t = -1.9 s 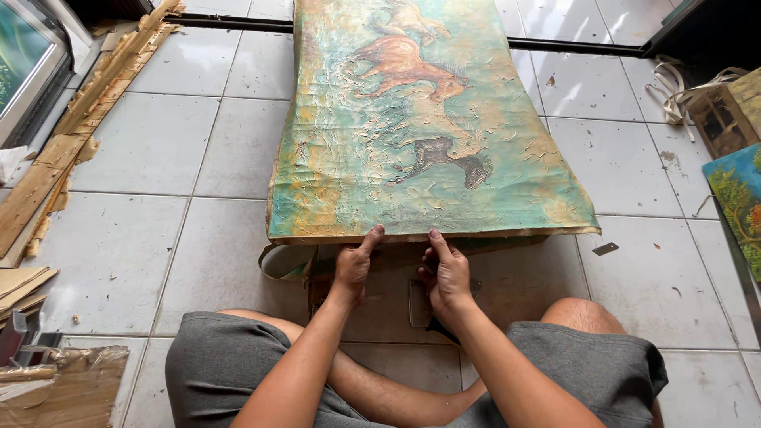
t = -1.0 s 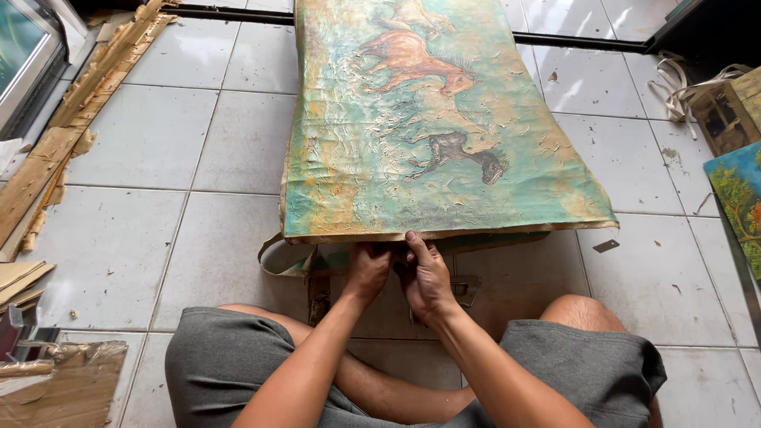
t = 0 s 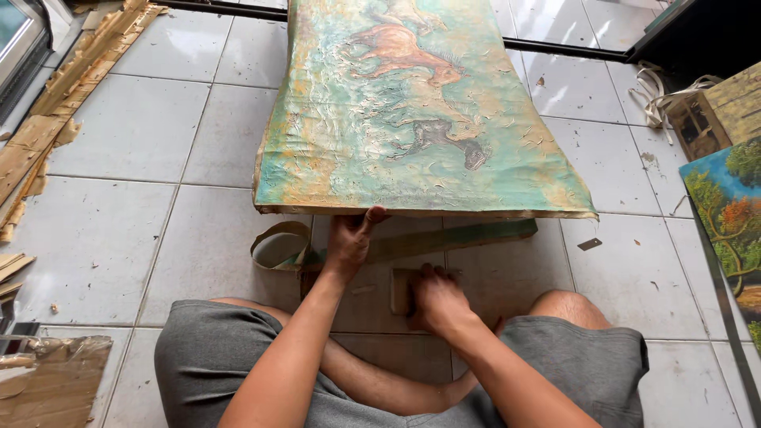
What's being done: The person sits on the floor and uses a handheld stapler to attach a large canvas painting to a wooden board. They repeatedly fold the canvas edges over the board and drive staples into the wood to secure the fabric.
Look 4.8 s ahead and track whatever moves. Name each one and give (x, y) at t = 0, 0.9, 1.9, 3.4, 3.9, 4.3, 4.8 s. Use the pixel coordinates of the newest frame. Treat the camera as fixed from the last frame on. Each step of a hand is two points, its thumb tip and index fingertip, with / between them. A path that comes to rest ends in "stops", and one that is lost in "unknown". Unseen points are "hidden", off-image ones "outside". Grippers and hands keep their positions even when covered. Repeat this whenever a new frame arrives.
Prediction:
canvas painting of horses on a wooden board: (414, 95) (416, 98) (400, 95) (446, 100) (451, 100) (454, 97) (447, 101)
metal staple gun with black handle: (413, 292) (399, 242) (400, 246) (417, 275) stops
left hand: (380, 205)/(381, 209) (386, 208)/(385, 214) (381, 214)/(373, 220) (411, 232)/(409, 244) (413, 237)/(407, 232) (405, 241)/(400, 240) (396, 234)/(395, 240)
right hand: (415, 318)/(417, 290) (378, 255)/(402, 247) (393, 275)/(394, 253) (444, 216)/(441, 218) (422, 215)/(424, 233) (413, 220)/(424, 235) (403, 226)/(404, 254)

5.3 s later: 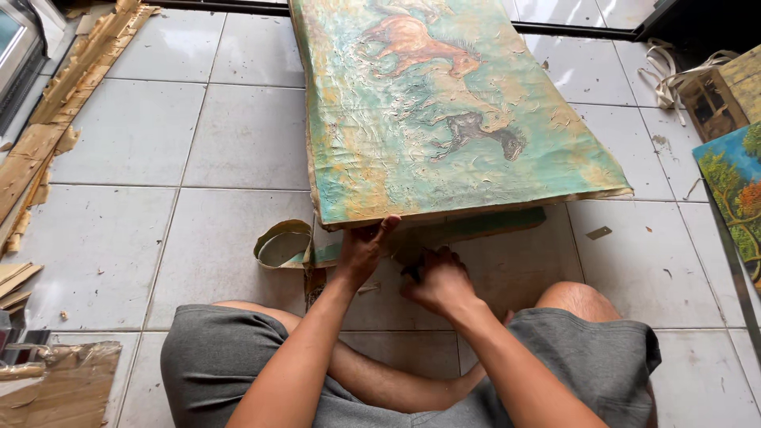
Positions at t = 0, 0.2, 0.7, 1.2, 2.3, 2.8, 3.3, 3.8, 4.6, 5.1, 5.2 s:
canvas painting of horses on a wooden board: (445, 90) (443, 92) (445, 89) (436, 86) (465, 87) (462, 92) (457, 86) (457, 84) (455, 86) (470, 93) (470, 95)
metal staple gun with black handle: (415, 265) (412, 255) (415, 243) (417, 261) (427, 268) (427, 268) (418, 260) (406, 242) (409, 255) (407, 274) (407, 274)
left hand: (402, 214)/(385, 207) (396, 207)/(386, 209) (402, 208)/(392, 207) (379, 210)/(374, 209) (407, 230)/(409, 221) (408, 222)/(402, 229) (395, 210)/(393, 213) (389, 208)/(390, 210) (344, 191)/(358, 194) (393, 210)/(395, 246) (399, 213)/(393, 246)
right hand: (400, 292)/(428, 269) (415, 282)/(419, 259) (401, 252)/(409, 251) (398, 277)/(424, 256) (415, 217)/(424, 231) (402, 220)/(406, 236) (411, 291)/(432, 264) (393, 253)/(406, 243) (396, 274)/(417, 251) (404, 226)/(403, 245) (402, 231)/(402, 247)

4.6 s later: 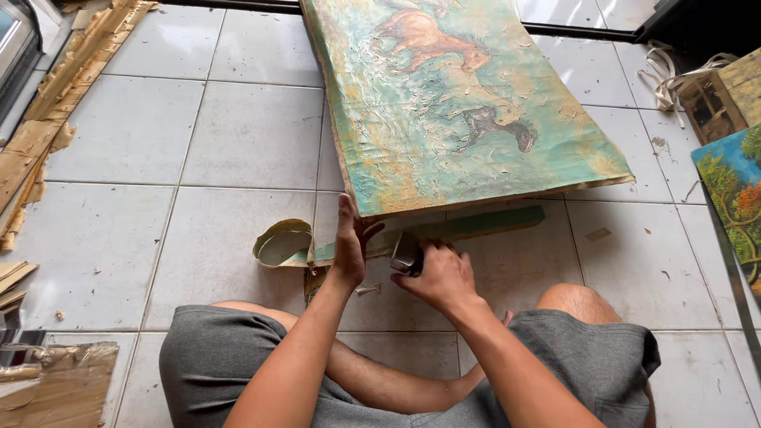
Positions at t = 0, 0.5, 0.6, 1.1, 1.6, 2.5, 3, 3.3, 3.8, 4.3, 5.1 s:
canvas painting of horses on a wooden board: (457, 86) (471, 93) (472, 95) (468, 87) (463, 85) (465, 84) (437, 81) (401, 82) (361, 94) (351, 91) (347, 91)
metal staple gun with black handle: (409, 254) (407, 274) (407, 274) (405, 265) (403, 260) (408, 253) (411, 270) stops
left hand: (345, 191)/(358, 193) (393, 209)/(396, 245) (399, 213)/(393, 246) (401, 217)/(395, 233) (388, 209)/(384, 220) (395, 213)/(392, 224) (352, 184)/(345, 177) (248, 179)/(256, 184) (377, 206)/(371, 214) (401, 213)/(389, 225) (396, 213)/(397, 225)
right hand: (396, 274)/(417, 251) (405, 226)/(404, 244) (402, 230)/(403, 246) (394, 280)/(409, 260) (397, 295)/(407, 272) (390, 260)/(403, 267) (424, 226)/(428, 227) (498, 186)/(490, 190) (431, 215)/(408, 238) (420, 217)/(406, 238) (414, 218)/(393, 234)

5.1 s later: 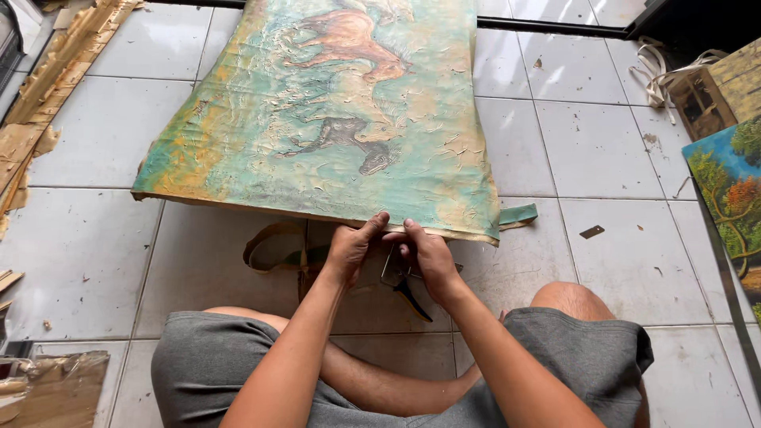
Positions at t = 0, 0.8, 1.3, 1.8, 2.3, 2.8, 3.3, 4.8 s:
canvas painting of horses on a wooden board: (337, 92) (343, 83) (310, 82) (309, 85) (314, 83) (313, 82) (298, 78) (299, 84)
metal staple gun with black handle: (403, 272) (403, 272) (402, 269) (402, 258) (405, 247) (407, 248) (403, 270) (403, 270)
left hand: (388, 215)/(389, 226) (398, 233)/(396, 226) (391, 204)/(386, 227) (388, 204)/(382, 213) (398, 214)/(385, 209) (386, 215)/(375, 210) (356, 201)/(355, 201) (407, 222)/(408, 227)
right hand: (407, 219)/(386, 236) (416, 221)/(408, 247) (392, 278)/(403, 264) (399, 281)/(407, 260) (389, 262)/(407, 250) (388, 260)/(408, 255) (407, 217)/(400, 231) (411, 214)/(395, 237)

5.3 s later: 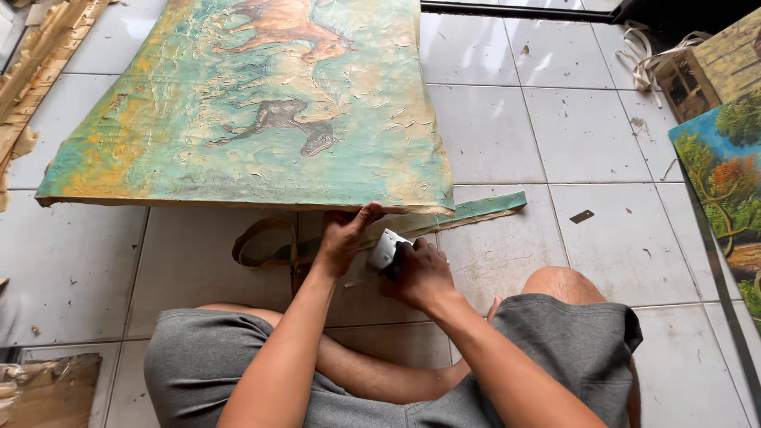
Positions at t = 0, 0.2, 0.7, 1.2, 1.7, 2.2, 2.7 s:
canvas painting of horses on a wooden board: (272, 73) (270, 72) (272, 73) (264, 68) (255, 72) (257, 73) (261, 70)
left hand: (382, 205)/(383, 215) (374, 205)/(378, 213) (380, 206)/(385, 214) (365, 195)/(364, 198) (366, 196)/(363, 202) (382, 199)/(383, 218) (393, 220)/(394, 224)
right hand: (378, 287)/(402, 258) (388, 278)/(393, 257) (369, 260)/(398, 243) (372, 258)/(403, 246) (398, 197)/(392, 217) (394, 201)/(391, 223) (398, 201)/(381, 222)

